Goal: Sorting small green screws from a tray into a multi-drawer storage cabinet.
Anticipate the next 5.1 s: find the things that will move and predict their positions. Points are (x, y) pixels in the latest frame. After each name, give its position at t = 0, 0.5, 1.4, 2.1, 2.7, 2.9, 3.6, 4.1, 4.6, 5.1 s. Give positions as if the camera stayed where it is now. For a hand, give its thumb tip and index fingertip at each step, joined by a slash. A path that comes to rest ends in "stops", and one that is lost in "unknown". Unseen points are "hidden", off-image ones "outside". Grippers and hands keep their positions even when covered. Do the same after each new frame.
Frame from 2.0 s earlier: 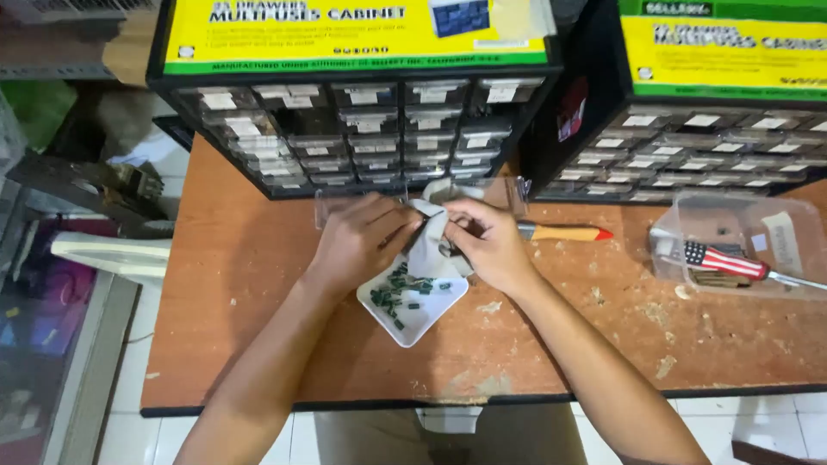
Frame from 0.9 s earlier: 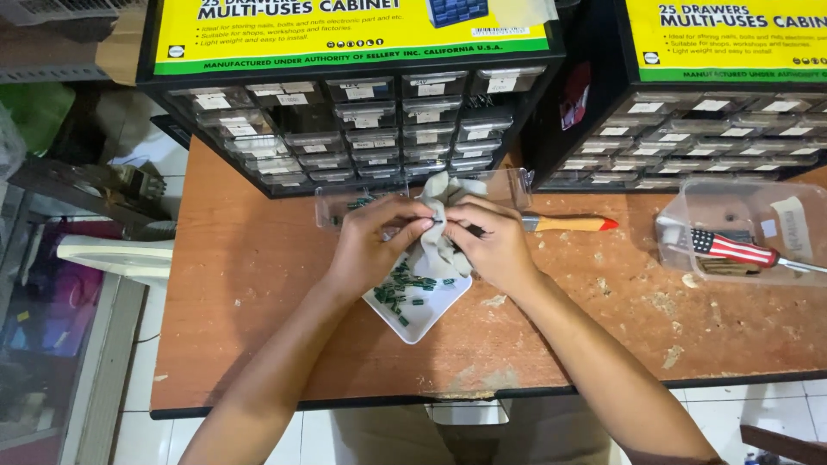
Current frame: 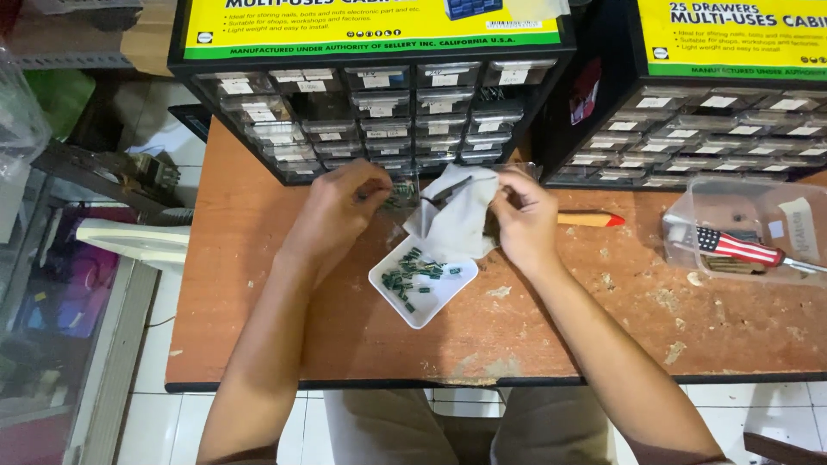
light grey cloth: (455, 213) (477, 204) (470, 206) (473, 208) (460, 216) stops
bunch of small green screws: hidden hidden hidden (426, 221) (432, 217) (431, 217) (409, 208) (416, 207) (434, 209) (447, 211)
left hand: (391, 197)/(392, 186) (441, 263)/(426, 266) (434, 259)/(438, 262) (420, 219)/(425, 202) (432, 203)/(434, 187) (429, 200)/(433, 185) (409, 194)/(424, 183) (405, 191)/(416, 176) (433, 213)/(434, 199) (428, 211)/(429, 201)
right hand: (478, 187)/(476, 190) (507, 171)/(507, 169) (498, 176)/(498, 174) (508, 176)/(503, 175) (460, 217)/(461, 194) (458, 218)/(460, 191) (464, 202)/(465, 191) (462, 201)/(461, 193) (456, 206)/(458, 197) (461, 209)/(453, 200)

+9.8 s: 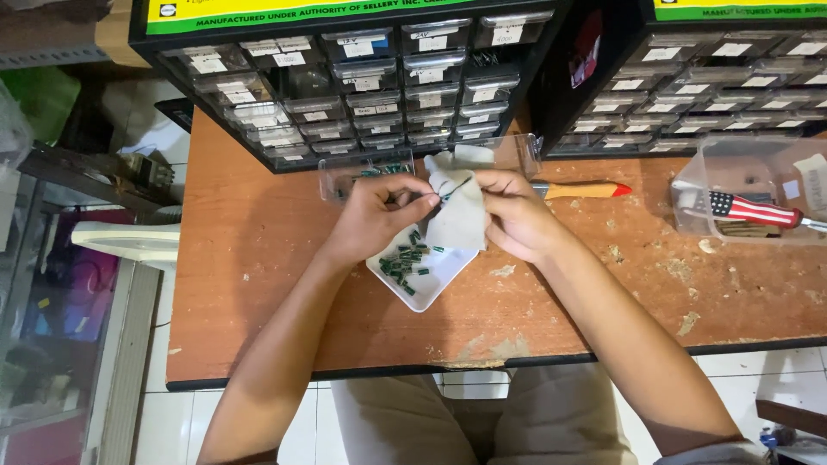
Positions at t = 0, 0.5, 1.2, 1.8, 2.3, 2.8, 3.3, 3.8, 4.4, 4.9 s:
bunch of small green screws: (445, 198) (438, 186) (438, 183) (436, 183) (438, 182) (432, 189) (438, 184) stops
right hand: (464, 195)/(451, 184) (449, 190)/(449, 183) (457, 188)/(451, 177) (455, 192)/(447, 176) (464, 189)/(454, 174) (446, 198)/(437, 181) (462, 189)/(454, 175) (450, 190)/(444, 180) (445, 192)/(440, 189) (456, 188)/(453, 179)

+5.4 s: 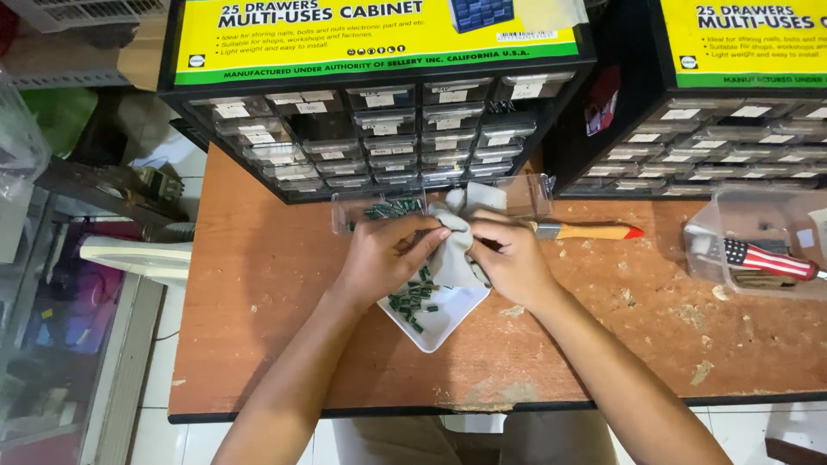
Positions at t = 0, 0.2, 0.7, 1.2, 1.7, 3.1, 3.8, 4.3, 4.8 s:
left hand: (441, 231)/(440, 226) (437, 234)/(447, 223) (438, 231)/(444, 217) (441, 235)/(449, 223) (438, 232)/(441, 215) (437, 230)/(448, 229) (440, 226)/(443, 210) (444, 228)/(446, 207) (443, 241)/(445, 240)
right hand: (448, 235)/(454, 252) (452, 223)/(461, 240) (468, 231)/(461, 232) (465, 228)/(463, 230) (474, 232)/(466, 232) (477, 245)/(459, 228) (476, 237)/(463, 225) (469, 232)/(460, 227) (458, 236)/(446, 232)

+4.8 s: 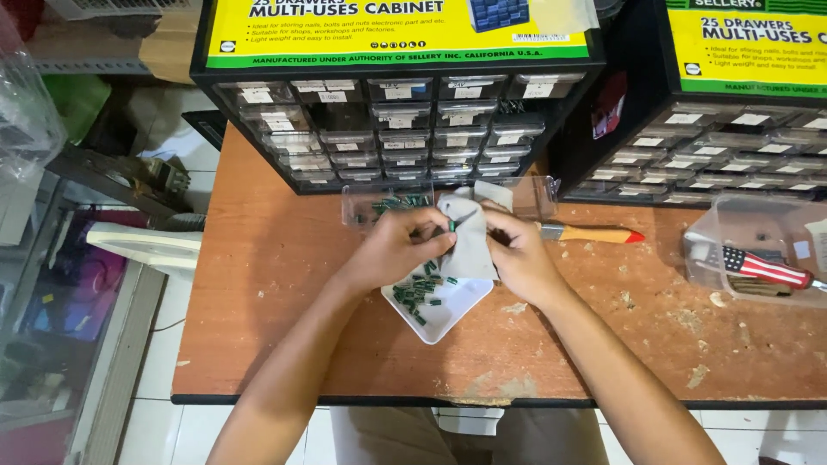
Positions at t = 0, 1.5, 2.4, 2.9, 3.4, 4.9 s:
bunch of small green screws: (451, 226) (431, 208) (431, 202) (438, 214) (446, 217) (467, 221)
left hand: (450, 235)/(453, 234) (422, 218)/(427, 209) (422, 222)/(446, 194) (430, 207)/(436, 189) (442, 207)/(453, 195) (451, 213)/(452, 210)
right hand: (465, 230)/(454, 226) (492, 215)/(486, 202) (480, 222)/(479, 215) (464, 235)/(463, 222) (479, 231)/(472, 209) (481, 220)/(470, 199)

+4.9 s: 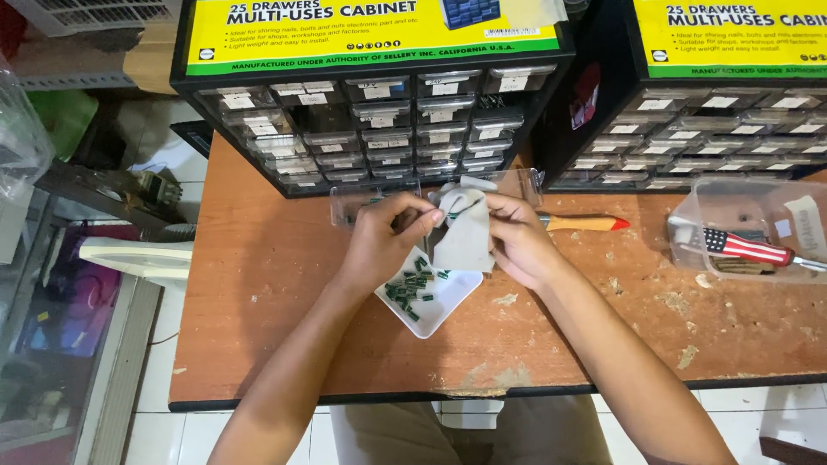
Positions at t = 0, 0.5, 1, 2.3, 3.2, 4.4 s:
left hand: (435, 209)/(436, 206) (438, 218)/(433, 209) (437, 220)/(436, 212) (433, 216)/(430, 210) (435, 224)/(442, 218) (434, 227)/(434, 218)

